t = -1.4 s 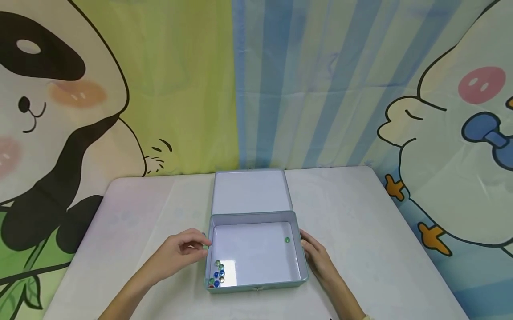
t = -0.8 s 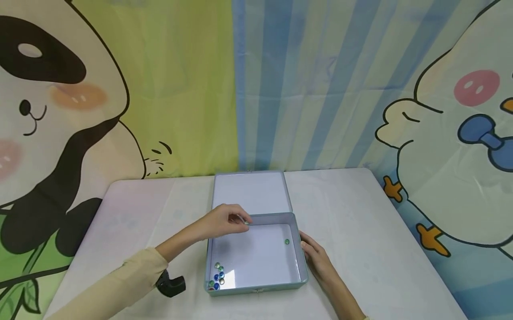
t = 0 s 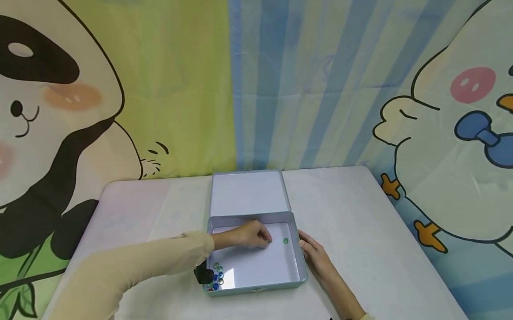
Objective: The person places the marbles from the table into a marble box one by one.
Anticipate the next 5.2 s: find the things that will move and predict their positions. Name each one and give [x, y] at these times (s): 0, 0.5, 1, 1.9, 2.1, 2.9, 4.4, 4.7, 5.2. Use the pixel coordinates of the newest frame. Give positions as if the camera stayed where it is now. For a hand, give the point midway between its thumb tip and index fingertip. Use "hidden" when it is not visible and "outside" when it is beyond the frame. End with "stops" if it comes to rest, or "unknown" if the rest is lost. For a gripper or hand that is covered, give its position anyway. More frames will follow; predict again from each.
pale green glass marble: [256, 245] [244, 260] [229, 277] stops
blue glass marble: hidden hidden hidden [200, 238] [200, 238] [201, 237] [251, 240] [267, 244] [280, 238]
left hand: [266, 245] [267, 245] [222, 227] [175, 250] [188, 238] [200, 238] [251, 246] [267, 247] [278, 239]

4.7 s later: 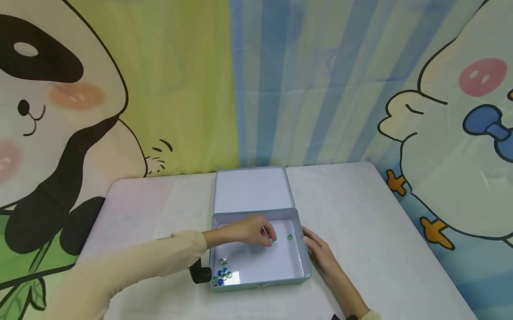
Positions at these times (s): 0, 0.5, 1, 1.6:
blue glass marble: [271, 241] [284, 234] [279, 235] [272, 236]
left hand: [270, 244] [282, 236] [280, 234] [187, 251]

